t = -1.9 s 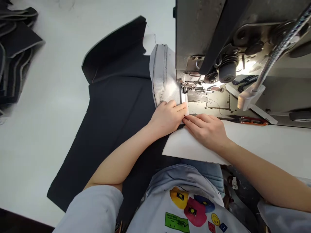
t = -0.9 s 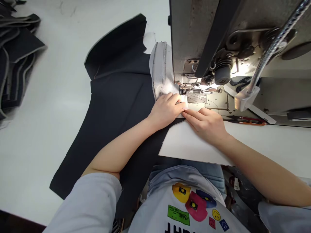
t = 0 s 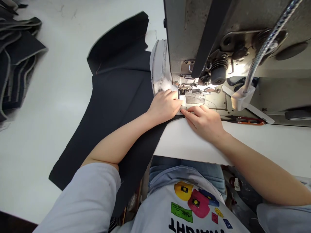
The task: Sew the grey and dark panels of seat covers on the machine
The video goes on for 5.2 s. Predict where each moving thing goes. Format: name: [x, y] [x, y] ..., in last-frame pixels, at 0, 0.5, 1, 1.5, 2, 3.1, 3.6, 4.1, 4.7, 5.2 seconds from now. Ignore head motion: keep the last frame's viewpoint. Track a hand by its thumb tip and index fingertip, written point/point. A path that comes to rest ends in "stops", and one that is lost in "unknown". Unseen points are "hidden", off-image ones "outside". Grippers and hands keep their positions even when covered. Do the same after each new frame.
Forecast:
dark seat cover with grey-backed side panels: [125, 100] [124, 95] [124, 93] [124, 90] [125, 91] [123, 88] [123, 88] [122, 84] [119, 84] [105, 121]
left hand: [178, 102]/[177, 106] [180, 101]/[176, 104] [177, 101]/[175, 104] [175, 104]/[175, 102] [174, 90]/[172, 96] [175, 94]/[173, 100] [174, 94]/[173, 101] [177, 92]/[174, 97] [177, 90]/[174, 94] unknown
right hand: [188, 114]/[181, 111] [187, 112]/[182, 107] [187, 112]/[182, 108] [188, 110]/[184, 106] [189, 110]/[184, 104] [189, 106]/[186, 98] [189, 105]/[185, 98] [190, 105]/[186, 100] [191, 111]/[187, 106] [191, 117]/[180, 114]

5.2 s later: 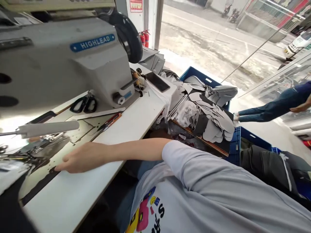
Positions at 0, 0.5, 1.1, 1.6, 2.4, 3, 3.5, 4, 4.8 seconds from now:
right hand: [65, 164]/[60, 169] [77, 170]/[74, 170] outside outside outside outside outside outside/[70, 224] outside

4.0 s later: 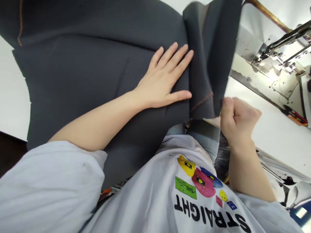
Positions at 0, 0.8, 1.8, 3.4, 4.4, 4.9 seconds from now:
dark seat cover with grey-backed side panels: [112, 74] [113, 75] [116, 75] [119, 76] [125, 88] [122, 85]
left hand: [193, 102]/[198, 62] [186, 79]/[187, 53] [186, 87]/[190, 62] [191, 95]/[198, 84] [188, 172]/[204, 171] [189, 106]/[191, 72]
right hand: [216, 99]/[215, 118] [200, 89]/[196, 80] [200, 97]/[201, 88] [206, 108]/[208, 104] [204, 100]/[208, 102] [207, 100]/[208, 91]

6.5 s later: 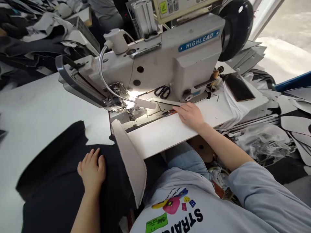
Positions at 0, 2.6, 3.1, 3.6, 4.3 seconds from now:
dark seat cover with grey-backed side panels: [73, 188] hidden [70, 208] [76, 226] [105, 206]
small curved grey fabric piece: hidden hidden hidden [73, 169] [96, 166]
right hand: [179, 110]/[172, 107] [262, 165]/[268, 167] unknown

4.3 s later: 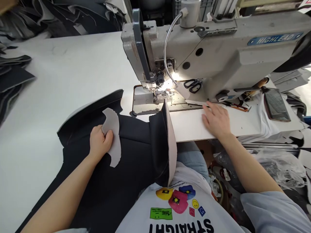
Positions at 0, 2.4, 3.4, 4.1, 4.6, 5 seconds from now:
dark seat cover with grey-backed side panels: [114, 173] [171, 131] [168, 130] [169, 128] stops
small curved grey fabric piece: [113, 135] hidden [131, 118] [133, 114] [134, 113] [135, 113]
right hand: [202, 114]/[202, 105] [146, 112]/[148, 117] [162, 108]/[157, 105] [165, 105]/[160, 104] [166, 103]/[161, 102] [167, 104]/[163, 102]

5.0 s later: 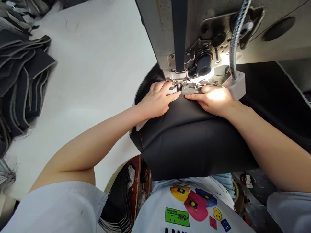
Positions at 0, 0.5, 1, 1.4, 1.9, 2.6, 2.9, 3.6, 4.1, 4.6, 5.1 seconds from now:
dark seat cover with grey-backed side panels: [194, 131] [194, 133] [196, 130] [196, 130] [196, 129] [192, 140] [124, 153] [154, 147] [165, 152] [161, 146] [151, 144]
small curved grey fabric piece: [153, 110] [154, 111] [154, 121] [155, 121] [153, 120] [155, 113] [155, 113] [168, 92] [170, 91] [171, 90] [168, 92]
left hand: [166, 105]/[179, 93] [164, 102]/[177, 99] [171, 98]/[178, 101] [171, 98]/[179, 97] [170, 99]/[179, 95] [154, 178]/[154, 175] unknown
right hand: [195, 99]/[188, 95] [194, 101]/[187, 96] [194, 99]/[184, 95] [194, 98]/[184, 94] [194, 97]/[183, 93] [196, 96]/[187, 94] [197, 111]/[183, 107] [195, 121]/[179, 121] [205, 117]/[191, 118] [207, 116]/[189, 120] [172, 146]/[163, 131]

